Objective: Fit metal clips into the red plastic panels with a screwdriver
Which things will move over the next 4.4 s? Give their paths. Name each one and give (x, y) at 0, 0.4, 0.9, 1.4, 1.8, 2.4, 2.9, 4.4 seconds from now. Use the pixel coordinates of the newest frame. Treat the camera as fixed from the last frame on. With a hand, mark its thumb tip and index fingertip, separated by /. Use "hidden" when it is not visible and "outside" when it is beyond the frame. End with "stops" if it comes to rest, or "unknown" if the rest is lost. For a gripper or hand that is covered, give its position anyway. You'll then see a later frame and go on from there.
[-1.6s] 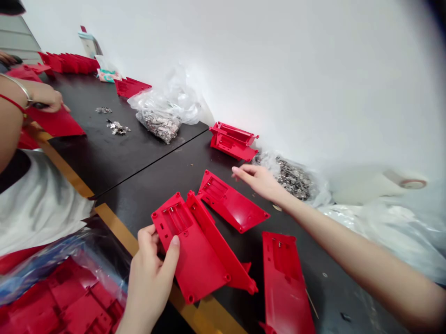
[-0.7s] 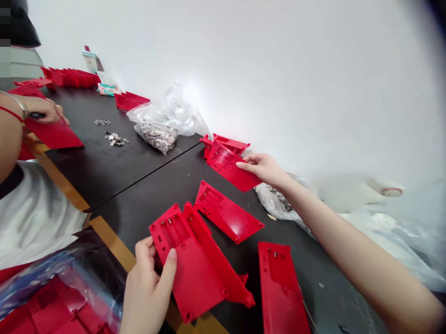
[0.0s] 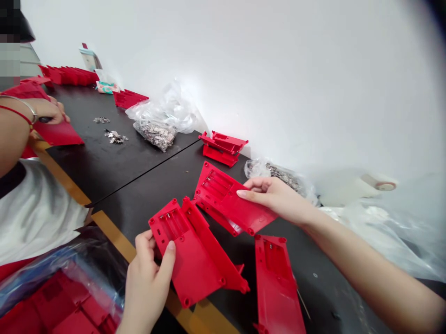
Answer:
red plastic panel: (233, 199) (225, 208) (210, 208) stops
red plastic panel: (223, 148) (223, 148) (223, 148) (213, 145) (208, 161) (307, 186) (230, 200) (219, 197)
right hand: (236, 191)/(241, 199) (223, 201)/(231, 209) (223, 156)/(227, 152) (226, 156)/(226, 155) (240, 159)/(237, 165) (285, 168)/(293, 169) (179, 169)/(185, 163) (228, 189)/(222, 188)

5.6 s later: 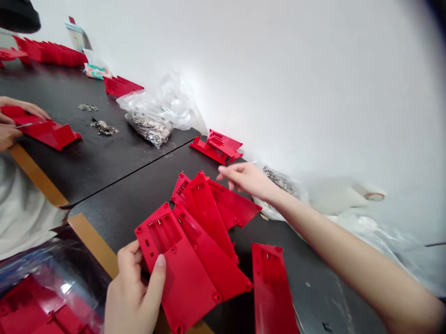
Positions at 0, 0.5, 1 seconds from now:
red plastic panel: (224, 144) (223, 144) (252, 167)
right hand: (220, 169)/(218, 175) (219, 147)/(225, 149) (255, 158)/(262, 168)

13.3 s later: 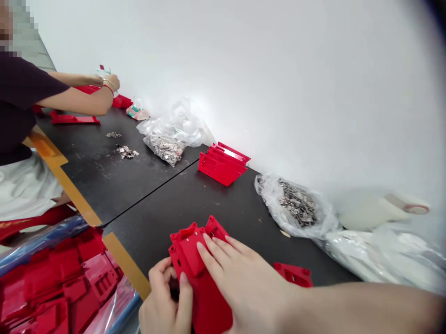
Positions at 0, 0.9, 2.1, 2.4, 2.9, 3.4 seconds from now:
red plastic panel: (188, 295) (201, 281) (201, 280) (202, 282) (197, 276) (201, 193)
red plastic panel: (252, 291) (252, 291) (225, 241) (208, 181) (211, 179) (211, 179)
red plastic panel: (204, 278) (218, 184) (215, 171) stops
left hand: (181, 272)/(171, 262) (178, 271)/(162, 263) (179, 271)/(163, 263) (179, 271)/(163, 263) (178, 265)/(165, 255) (183, 263)/(169, 253)
right hand: outside/(194, 244) (219, 177)/(211, 170) (227, 233)/(227, 224) (209, 178)/(211, 172) (198, 293)/(197, 238) (201, 187)/(200, 179)

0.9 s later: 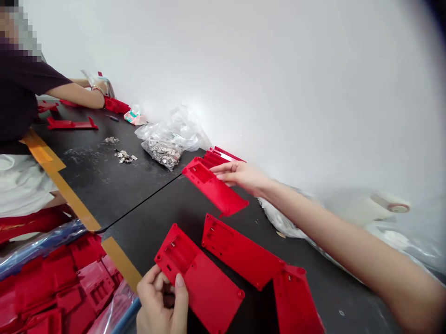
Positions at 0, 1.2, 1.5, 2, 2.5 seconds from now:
red plastic panel: (199, 280) (200, 280) (201, 281) (195, 275) (199, 196)
red plastic panel: (241, 252) (223, 242) (205, 184) (208, 182) (208, 182)
red plastic panel: (215, 186) (212, 174) stops
left hand: (177, 272)/(161, 266) (178, 272)/(162, 265) (178, 272)/(162, 265) (178, 266)/(164, 258) (182, 264)/(168, 256)
right hand: (216, 180)/(208, 173) (225, 234)/(224, 226) (206, 182)/(209, 176) (197, 293)/(196, 240) (199, 190)/(198, 182)

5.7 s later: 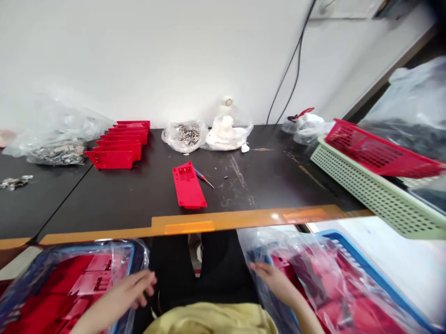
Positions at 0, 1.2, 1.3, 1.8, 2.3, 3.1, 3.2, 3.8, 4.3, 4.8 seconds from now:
red plastic panel: (189, 186) (198, 188) (195, 191) (192, 192) (205, 191) (204, 219) (204, 218) (173, 223) (194, 221) (198, 220)
screwdriver with clear purple handle: (203, 177) (216, 173) (226, 171) (232, 175) (245, 172) (202, 186) (201, 185) (250, 166) (218, 178) (209, 188)
left hand: (158, 271)/(158, 286) (194, 169)/(193, 171) (192, 169)/(192, 172) (188, 169)/(187, 170) (191, 194)/(193, 198) (194, 217)/(183, 235) (193, 213)/(182, 232) (187, 187)/(187, 184) (195, 194)/(191, 193) (190, 196)/(189, 192)

